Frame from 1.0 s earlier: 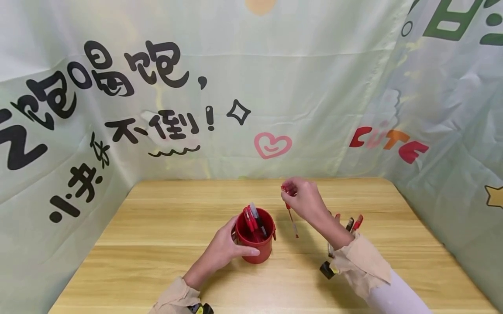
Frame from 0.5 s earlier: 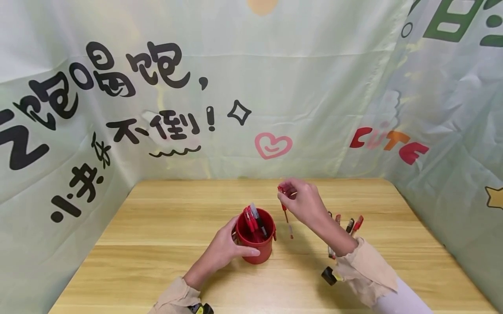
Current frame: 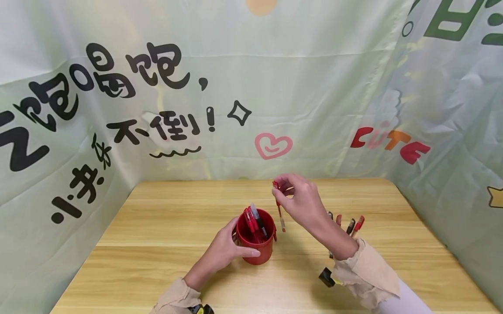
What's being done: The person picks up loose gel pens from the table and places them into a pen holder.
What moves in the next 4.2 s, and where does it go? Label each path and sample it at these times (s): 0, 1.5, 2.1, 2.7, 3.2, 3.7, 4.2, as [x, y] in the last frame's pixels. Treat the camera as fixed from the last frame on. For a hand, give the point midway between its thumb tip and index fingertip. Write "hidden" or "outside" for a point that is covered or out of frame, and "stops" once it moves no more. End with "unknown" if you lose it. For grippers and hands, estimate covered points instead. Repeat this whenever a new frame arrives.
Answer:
red gel pen: [279, 208] [264, 216] [263, 218] stops
right hand: [277, 188] [261, 197] [262, 202] [265, 204] [267, 203] [279, 202] [295, 200]

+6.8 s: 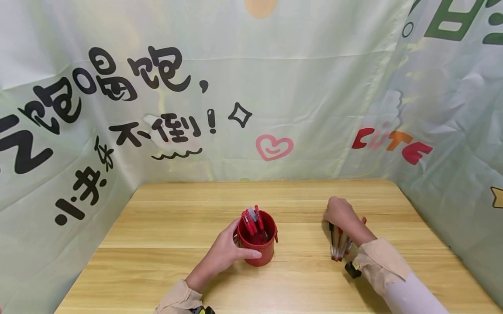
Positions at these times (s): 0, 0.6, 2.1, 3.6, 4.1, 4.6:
black gel pen: [332, 237] [334, 239] [304, 212] [280, 200] [269, 208] [264, 222]
right hand: [334, 216] [333, 214] [305, 185] [289, 173] [276, 187] [265, 204]

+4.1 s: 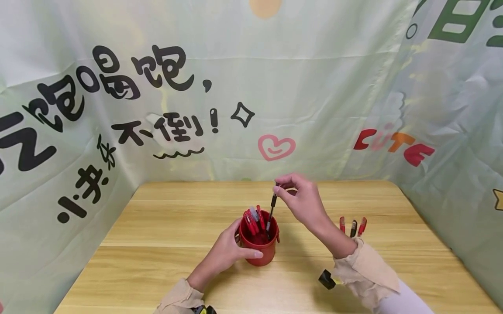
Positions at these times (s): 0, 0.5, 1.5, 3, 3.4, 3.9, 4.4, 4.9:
black gel pen: [272, 208] [267, 222] stops
right hand: [278, 187] [268, 204] [266, 210] [324, 198] [346, 200] [367, 216] [370, 222] [374, 222]

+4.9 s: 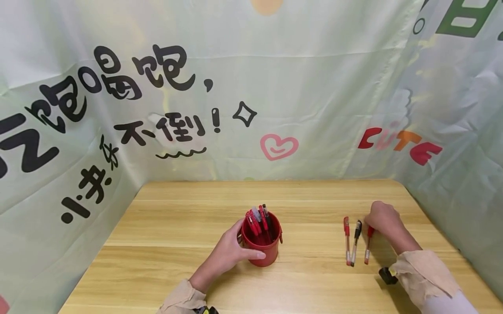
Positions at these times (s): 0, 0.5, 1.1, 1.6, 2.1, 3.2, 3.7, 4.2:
red gel pen: [369, 242] [378, 244] [379, 239] [362, 223] [343, 207] [297, 197] [281, 201] [275, 214]
right hand: [379, 223] [380, 223] [379, 212] [359, 191] [344, 180] [305, 170] [291, 178] [283, 192]

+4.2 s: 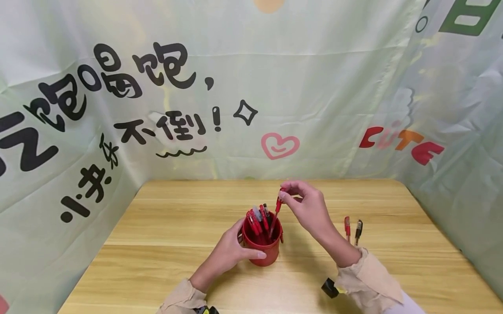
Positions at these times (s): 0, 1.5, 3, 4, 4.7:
red gel pen: [276, 214] [272, 225] stops
right hand: [284, 192] [291, 202] [347, 216] [352, 222] [341, 206]

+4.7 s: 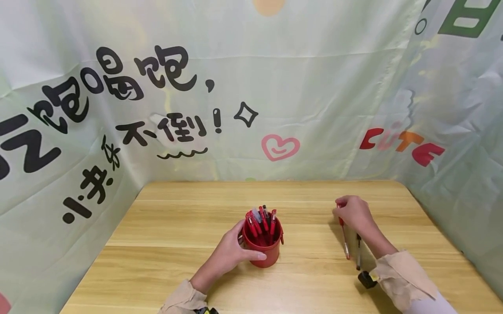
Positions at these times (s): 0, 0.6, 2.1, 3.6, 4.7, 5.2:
red gel pen: [343, 234] [326, 219] [294, 204] [275, 224] stops
right hand: [341, 208] [326, 195] [306, 180] [276, 210] [280, 211] [296, 205]

